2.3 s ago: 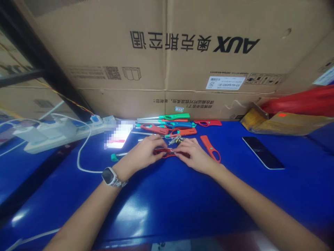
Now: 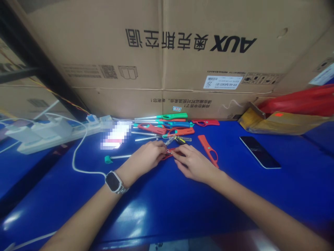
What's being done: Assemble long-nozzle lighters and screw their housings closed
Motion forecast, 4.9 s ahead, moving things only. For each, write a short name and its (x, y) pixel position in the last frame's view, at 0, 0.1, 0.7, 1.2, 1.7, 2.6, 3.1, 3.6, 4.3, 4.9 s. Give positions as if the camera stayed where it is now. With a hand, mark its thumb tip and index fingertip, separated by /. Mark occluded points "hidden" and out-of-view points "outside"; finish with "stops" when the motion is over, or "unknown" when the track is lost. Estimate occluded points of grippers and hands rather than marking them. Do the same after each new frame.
left hand: (164, 154)/(166, 157) (164, 154)/(166, 157) (167, 162)/(172, 156) (165, 161)/(172, 156) (156, 144)/(158, 140) (162, 152)/(167, 154) (160, 151)/(162, 153) stops
right hand: (176, 161)/(170, 156) (176, 161)/(170, 156) (176, 161)/(171, 158) (169, 145)/(167, 141) (169, 141)/(167, 141) (179, 153)/(174, 152) (179, 153)/(174, 153) (179, 153)/(173, 151) (180, 153)/(175, 154) (174, 153)/(176, 154)

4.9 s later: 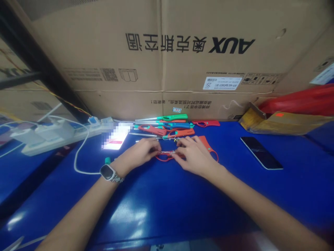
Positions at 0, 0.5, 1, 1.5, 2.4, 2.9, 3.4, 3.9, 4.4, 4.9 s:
red lighter body with long metal nozzle: (165, 155) (162, 156) (163, 156) (163, 156) (163, 156) (163, 157) (164, 153) (164, 153) (166, 154) (177, 158)
left hand: (160, 151)/(160, 154) (160, 154)/(160, 157) (160, 152)/(162, 155) (160, 152)/(161, 156) (158, 154)/(160, 156) (159, 152)/(162, 156) (162, 150)/(164, 153) (163, 149)/(167, 151) (162, 149)/(165, 153) (167, 148)/(169, 146)
right hand: (174, 154)/(176, 155) (167, 152)/(167, 154) (167, 152)/(167, 155) (167, 153)/(168, 155) (168, 153)/(168, 157) (167, 152)/(168, 155) (169, 150)/(168, 152) (169, 149)/(168, 151) (169, 149)/(167, 150) (189, 145)/(184, 146)

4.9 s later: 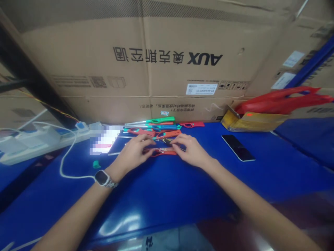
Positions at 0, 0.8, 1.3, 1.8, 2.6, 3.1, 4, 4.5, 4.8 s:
red lighter body with long metal nozzle: (159, 152) (159, 152) (159, 152) (159, 152) (159, 152) (159, 152) (150, 155) (145, 153) (146, 152)
red lighter housing half: (194, 146) (195, 145) (200, 143) (207, 141) (194, 139) (175, 136) (166, 151) (158, 150) (159, 151)
left hand: (156, 149)/(158, 146) (192, 147)/(188, 149) (199, 154)/(190, 150) (195, 147)/(193, 145) (191, 142)/(192, 138) (169, 140)/(177, 136) (147, 153)/(148, 145) (142, 153)/(144, 153) (141, 156)/(145, 149)
right hand: (175, 145)/(171, 145) (197, 149)/(201, 154) (197, 146)/(201, 150) (207, 146)/(202, 142) (198, 143)/(197, 144) (180, 150)/(180, 147) (168, 156)/(166, 148) (160, 156)/(157, 147) (159, 158)/(157, 148)

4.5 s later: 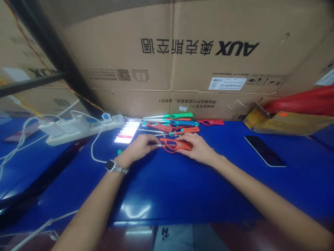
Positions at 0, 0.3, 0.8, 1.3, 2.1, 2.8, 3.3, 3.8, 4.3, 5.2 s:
red lighter body with long metal nozzle: (165, 146) (165, 146) (166, 147) (168, 146) (173, 148) (175, 141) (184, 130) (180, 135) (161, 150) (97, 159)
red lighter housing half: (176, 144) (176, 145) (176, 148) (177, 147) (179, 148) (181, 145) (187, 137) (181, 152) (164, 166) hidden
small green nozzle collar: (120, 152) (120, 152) (120, 152) (120, 152) (120, 152) (120, 152) (120, 152) (120, 152) (120, 152) (138, 137)
left hand: (160, 146)/(162, 146) (159, 149)/(162, 143) (161, 148)/(166, 144) (162, 146)/(166, 145) (172, 147)/(165, 149) (174, 145)/(172, 143) (180, 134)/(182, 127) (174, 124)/(182, 131) (162, 132)/(164, 142) (123, 148)/(128, 152)
right hand: (178, 151)/(175, 141) (177, 152)/(174, 142) (175, 155)/(174, 145) (175, 150)/(174, 145) (175, 151)/(175, 146) (182, 147)/(187, 148) (183, 139)/(179, 139) (176, 141)/(170, 141) (165, 157)/(170, 168) (135, 136)/(140, 138)

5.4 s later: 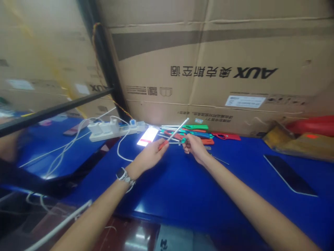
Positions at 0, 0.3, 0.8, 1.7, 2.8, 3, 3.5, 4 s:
red lighter body with long metal nozzle: (162, 145) (178, 140) (173, 147) (186, 149) (184, 150) (184, 151) (185, 152) (188, 148)
small green nozzle collar: (184, 140) (206, 143) (214, 137) (193, 146) (191, 147) (190, 148) (191, 149) (196, 145)
left hand: (171, 145)/(168, 150) (184, 141)/(182, 143) (183, 147)/(181, 148) (189, 151)/(186, 153) (186, 151)/(184, 152) (187, 152)/(184, 154) (190, 154)/(187, 155) (190, 150)/(189, 152)
right hand: (183, 136)/(185, 140) (207, 140)/(208, 143) (215, 136)/(215, 137) (196, 145)/(197, 148) (192, 146)/(195, 149) (192, 147)/(194, 149) (191, 148)/(197, 151) (198, 143)/(199, 145)

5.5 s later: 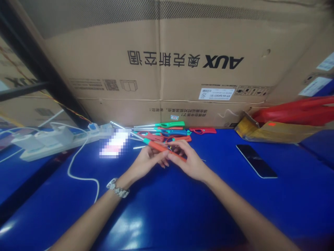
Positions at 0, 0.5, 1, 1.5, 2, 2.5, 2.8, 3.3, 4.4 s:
red lighter body with long metal nozzle: (159, 148) (167, 153) (166, 162) (158, 162) stops
small green nozzle collar: (147, 141) (152, 148) (148, 155) (144, 161) stops
black and yellow screwdriver: hidden hidden (178, 148) (183, 146) (192, 124) (185, 130) (185, 131) (193, 137) (193, 134)
left hand: (171, 153)/(169, 153) (170, 161)/(158, 176) (168, 161)/(164, 163) (154, 139)/(157, 141) (154, 137)/(158, 135) (153, 130)/(159, 130) (155, 137)/(159, 131) (158, 135)/(161, 131) unknown
right hand: (170, 154)/(167, 147) (174, 162)/(172, 155) (186, 157)/(180, 151) (187, 155)/(188, 150) (181, 126)/(186, 125) (174, 131)/(178, 130) (176, 134)/(179, 132) (183, 138)/(186, 137) (183, 135)/(186, 134)

